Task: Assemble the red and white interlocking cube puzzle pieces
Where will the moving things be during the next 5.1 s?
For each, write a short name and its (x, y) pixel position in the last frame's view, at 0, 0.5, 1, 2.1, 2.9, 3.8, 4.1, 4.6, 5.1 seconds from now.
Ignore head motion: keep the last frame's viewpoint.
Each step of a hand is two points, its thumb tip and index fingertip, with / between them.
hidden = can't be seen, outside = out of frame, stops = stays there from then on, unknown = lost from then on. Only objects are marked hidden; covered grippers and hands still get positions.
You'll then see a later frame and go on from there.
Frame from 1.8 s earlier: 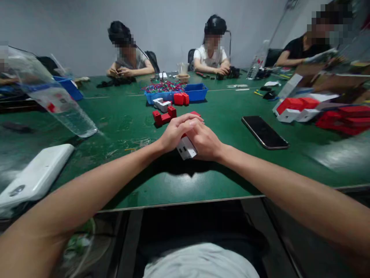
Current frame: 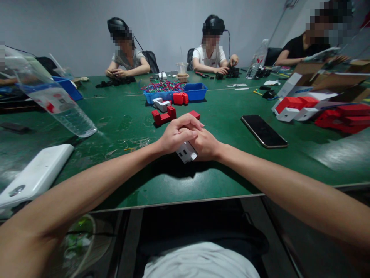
red and white interlocked puzzle block: (187, 149) (187, 149) (187, 149) (188, 131) (190, 131) (186, 133) (186, 133) (186, 131) (186, 130)
left hand: (197, 135)/(200, 132) (197, 135)/(200, 131) (196, 134)/(199, 132) (183, 116)/(192, 115) (193, 108)/(196, 116) (187, 108)/(185, 123) (185, 107)/(183, 125) (184, 104)/(182, 125) (184, 102)/(182, 123)
right hand: (183, 149)/(174, 138) (184, 149)/(173, 137) (184, 149)/(173, 137) (179, 137)/(179, 121) (194, 107)/(185, 108) (184, 110)/(189, 129) (186, 108)/(192, 131) (190, 101)/(193, 129) (191, 101)/(193, 127)

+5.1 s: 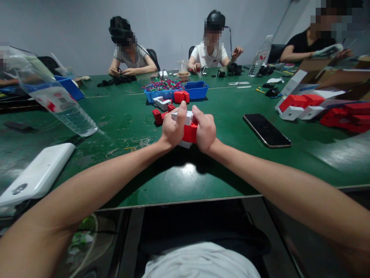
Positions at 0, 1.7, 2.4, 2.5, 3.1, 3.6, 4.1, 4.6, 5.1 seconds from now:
right hand: (192, 100)/(194, 126) (165, 131)/(177, 113) (168, 122)/(178, 111) (169, 120)/(176, 111) (169, 119)/(177, 113) (181, 103)/(179, 114) (178, 117)/(180, 112) (175, 124)/(175, 119) (175, 128)/(173, 122)

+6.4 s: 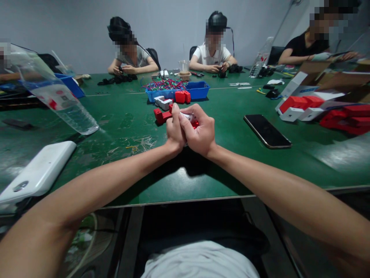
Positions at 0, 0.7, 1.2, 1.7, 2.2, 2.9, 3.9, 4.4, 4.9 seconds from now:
red and white interlocked puzzle block: (189, 122) (182, 119) (218, 95) (270, 97) (271, 102) (271, 104) (278, 105) stops
red notched puzzle piece: (350, 123) (350, 123) (350, 123) (350, 123) (350, 123) (350, 123) (337, 120) (334, 119) (268, 120)
right hand: (180, 116)/(180, 117) (165, 134)/(168, 109) (201, 110)/(210, 89) (254, 103)/(267, 97) (255, 111)/(271, 99) (268, 109)/(270, 97) unknown

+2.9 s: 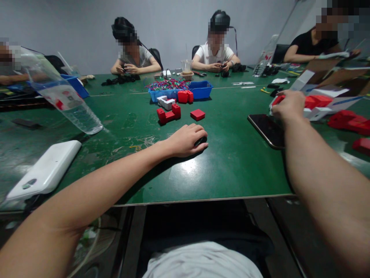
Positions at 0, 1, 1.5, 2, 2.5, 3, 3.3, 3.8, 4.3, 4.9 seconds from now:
red notched puzzle piece: (357, 125) (347, 120) (344, 119) (277, 119) (205, 120) (197, 121) (200, 124) stops
left hand: (207, 146)/(206, 139) (208, 146)/(207, 139) (208, 145)/(207, 139) (209, 145)/(208, 139) (192, 107)/(201, 120) (201, 119)/(200, 116) (201, 121)/(201, 118) (196, 119)/(195, 125) (200, 120)/(194, 131) (200, 121)/(196, 131)

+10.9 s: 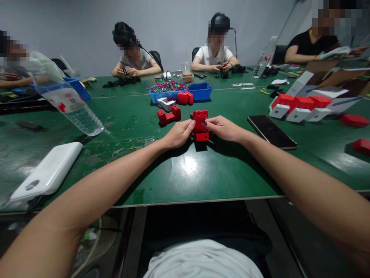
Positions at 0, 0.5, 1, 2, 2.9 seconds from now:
left hand: (197, 122)/(194, 132) (197, 122)/(193, 133) (197, 122)/(194, 132) (198, 123)/(194, 132) (205, 140)/(200, 120)
right hand: (199, 125)/(205, 134) (200, 126)/(206, 134) (198, 129)/(201, 136) (199, 126)/(196, 132) (200, 125)/(199, 133)

